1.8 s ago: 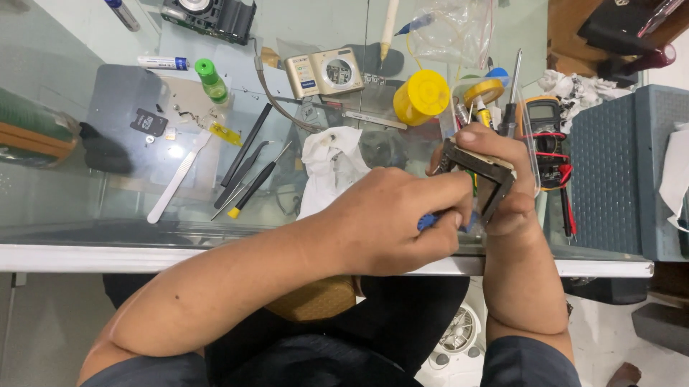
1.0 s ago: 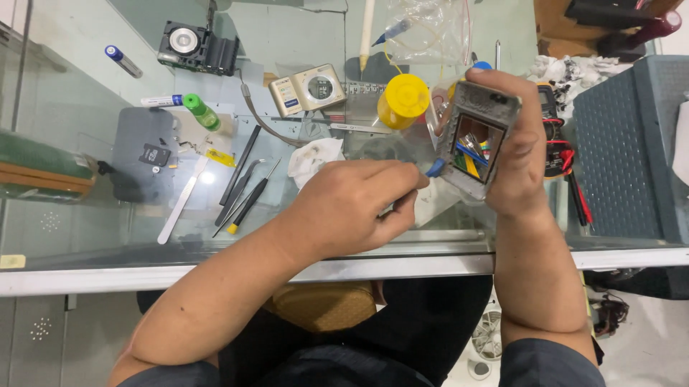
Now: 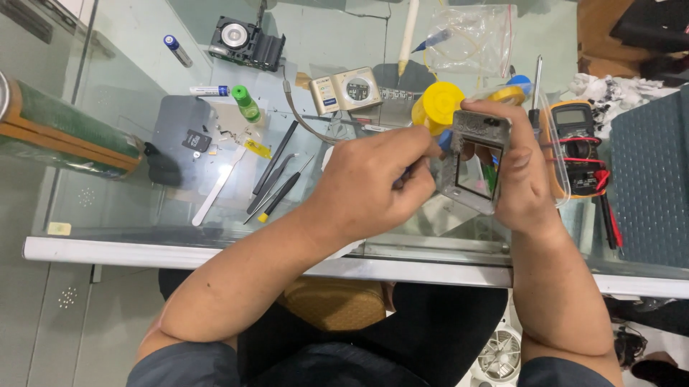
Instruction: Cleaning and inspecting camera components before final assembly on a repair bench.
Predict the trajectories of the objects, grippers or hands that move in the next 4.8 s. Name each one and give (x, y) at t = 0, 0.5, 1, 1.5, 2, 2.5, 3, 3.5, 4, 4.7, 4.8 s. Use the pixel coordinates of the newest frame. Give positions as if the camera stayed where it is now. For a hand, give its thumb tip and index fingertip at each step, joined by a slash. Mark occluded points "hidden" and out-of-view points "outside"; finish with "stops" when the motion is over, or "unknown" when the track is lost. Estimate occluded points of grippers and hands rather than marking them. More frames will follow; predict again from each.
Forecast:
camera back casing with screen opening: (476, 162) (480, 168) (480, 168) (478, 166) (488, 185) (490, 176) (500, 158) (468, 170) (506, 181) (511, 167) (505, 173)
small blue brush: (433, 153) (445, 133) (453, 154) (447, 152) (441, 156) (448, 227) (419, 225) (448, 236) (438, 263) stops
crumpled white tissue: (328, 159) (328, 159) (328, 159) (328, 159) (328, 159) (328, 159) (328, 159) (328, 159) (388, 190) (491, 157) (473, 166)
left hand: (417, 166)/(428, 162) (427, 159)/(446, 152) (441, 172)/(458, 168) (435, 171)/(452, 166) (445, 180)/(463, 176) (459, 231)/(480, 237) (418, 222)/(426, 211) (437, 278)/(439, 235) (380, 188)/(382, 172) (444, 178)/(469, 176) (443, 183)/(457, 174)
right hand: (522, 152)/(471, 108) (531, 149)/(468, 118) (531, 145)/(464, 117) (533, 140)/(464, 115) (530, 141)/(457, 135) (539, 146)/(475, 130) (535, 154)/(491, 101) (492, 159)/(452, 115) (594, 158)/(483, 120) (579, 131)/(489, 121) (564, 128)/(486, 128)

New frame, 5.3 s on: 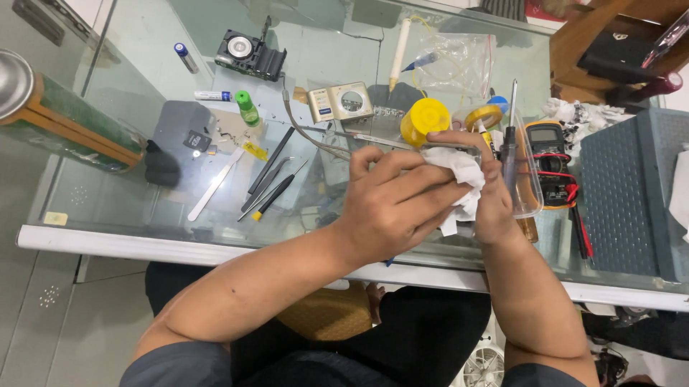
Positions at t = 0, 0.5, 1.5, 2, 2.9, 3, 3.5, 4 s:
camera back casing with screen opening: (461, 157) (458, 162) (469, 177) (456, 175) (426, 154) (430, 152) (463, 156) (472, 145)
crumpled white tissue: (458, 178) (454, 191) (432, 165) (435, 170) (399, 191) (388, 189) (397, 186) (394, 104)
left hand: (460, 196)/(471, 186) (462, 215)/(460, 212) (414, 181)/(420, 163) (430, 187)/(429, 194) (413, 163)/(416, 155) (403, 153)/(408, 150) (402, 148)/(411, 141) (386, 137)/(382, 115)
right hand: (500, 158)/(438, 138) (496, 152)/(438, 141) (520, 148)/(456, 116) (505, 166)/(451, 129) (414, 187)/(432, 115) (417, 199)/(465, 102) (451, 202)/(508, 123) (465, 183)/(522, 111)

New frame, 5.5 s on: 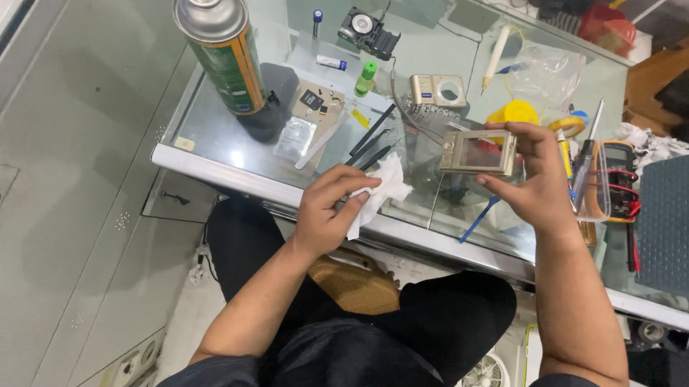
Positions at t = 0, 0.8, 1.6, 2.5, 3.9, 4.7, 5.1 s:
camera back casing with screen opening: (477, 153) (434, 158) (434, 158) (438, 127) hidden (472, 101) (472, 101)
crumpled white tissue: (381, 189) (385, 188) (380, 183) (368, 179) (503, 122) (491, 160) (489, 164)
thin silver camera trim strip: (469, 126) (469, 126) (469, 126) hidden (553, 103) (537, 125) (537, 133)
gray camera wrist strap: (403, 113) (403, 113) (430, 46) (437, 40) stops
left hand: (364, 193)/(377, 184) (367, 192)/(383, 185) (361, 191)/(371, 180) (346, 189)/(355, 178) (484, 112)/(509, 109) (511, 143)/(512, 149) (513, 151)/(514, 155)
right hand: (477, 179)/(507, 132) (457, 159)/(462, 136) (466, 33)/(465, 23) (445, 148)/(453, 103) (545, 115)/(579, 63) (496, 166)/(577, 77) (492, 174)/(570, 82)

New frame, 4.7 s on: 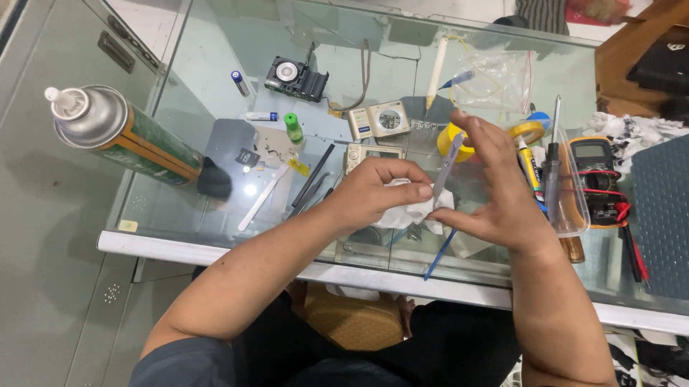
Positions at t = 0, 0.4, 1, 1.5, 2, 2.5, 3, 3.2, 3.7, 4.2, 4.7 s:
crumpled white tissue: (415, 209) (413, 212) (410, 205) (419, 190) (421, 184) (426, 200) (421, 200) (423, 202) (419, 206) (414, 207) (428, 199)
thin silver camera trim strip: (447, 170) (450, 176) (457, 179) (500, 183) (450, 170) (439, 184) (430, 184) (430, 183) (423, 180) (425, 196) (456, 179)
left hand: (430, 189)/(435, 193) (434, 197)/(438, 198) (426, 188)/(433, 191) (424, 182)/(428, 182) (433, 186)/(437, 166) (433, 208)/(441, 188) (425, 211)/(434, 190) (425, 201)/(433, 189) (426, 191)/(424, 202) (413, 171)/(425, 183) (423, 196)/(433, 175)
right hand: (426, 210)/(471, 116) (425, 218)/(468, 122) (429, 219)/(479, 117) (466, 236)/(529, 118) (429, 217)/(464, 129) (425, 229)/(446, 140) (424, 223)/(439, 141) (420, 225)/(440, 140) (418, 232)/(430, 146) (421, 242)/(438, 145) (440, 227)/(478, 123)

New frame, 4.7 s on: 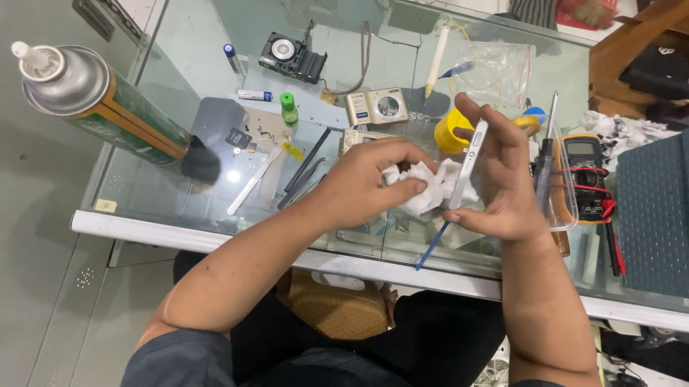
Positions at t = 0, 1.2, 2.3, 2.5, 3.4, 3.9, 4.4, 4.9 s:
crumpled white tissue: (428, 187) (424, 198) (433, 196) (429, 201) (425, 177) (416, 188) stops
thin silver camera trim strip: (467, 164) (430, 171) (430, 176) (430, 175) (422, 204) hidden hidden hidden
left hand: (423, 184)/(434, 163) (424, 179)/(428, 169) (421, 203)/(433, 173) (424, 202)/(436, 178) (422, 155)/(423, 136) (419, 163)/(417, 159) (417, 163)/(417, 158) (415, 168)/(418, 161)
right hand: (438, 217)/(483, 111) (413, 224)/(427, 139) (411, 216)/(431, 133) (411, 216)/(431, 132) (410, 220)/(429, 131) (408, 224)/(413, 138) (407, 223)/(414, 136) (406, 222)/(413, 142)

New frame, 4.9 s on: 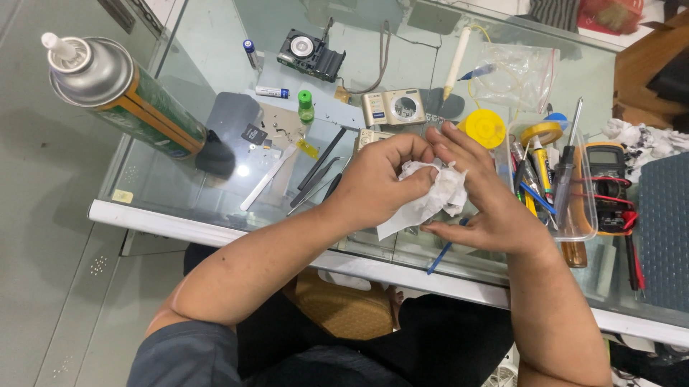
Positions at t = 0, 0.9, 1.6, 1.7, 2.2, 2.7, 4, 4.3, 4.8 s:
camera back casing with screen opening: (369, 139) (369, 139) (369, 139) (369, 139) (369, 139) (369, 139) (384, 157) (390, 158) (391, 175)
crumpled white tissue: (431, 195) (398, 151) (234, 161) (230, 148) (219, 166) (207, 185) (173, 195) stops
thin silver camera trim strip: hidden (481, 188) (446, 182) (448, 178) (447, 172) (451, 170) hidden hidden hidden
left hand: (432, 172)/(436, 165) (391, 124)/(409, 112) (208, 172)/(217, 165) (201, 174)/(216, 168) (204, 179)/(212, 175) (202, 227)/(203, 206) (304, 204)/(301, 198) (300, 204)/(296, 195) (302, 206)/(303, 188)
right hand: (420, 226)/(432, 146) (451, 235)/(493, 129) (439, 210)/(462, 130) (440, 207)/(461, 128) (440, 203)/(460, 124) (440, 205)/(459, 120) (399, 188)/(408, 132) (403, 187)/(410, 136) (408, 193)/(411, 143)

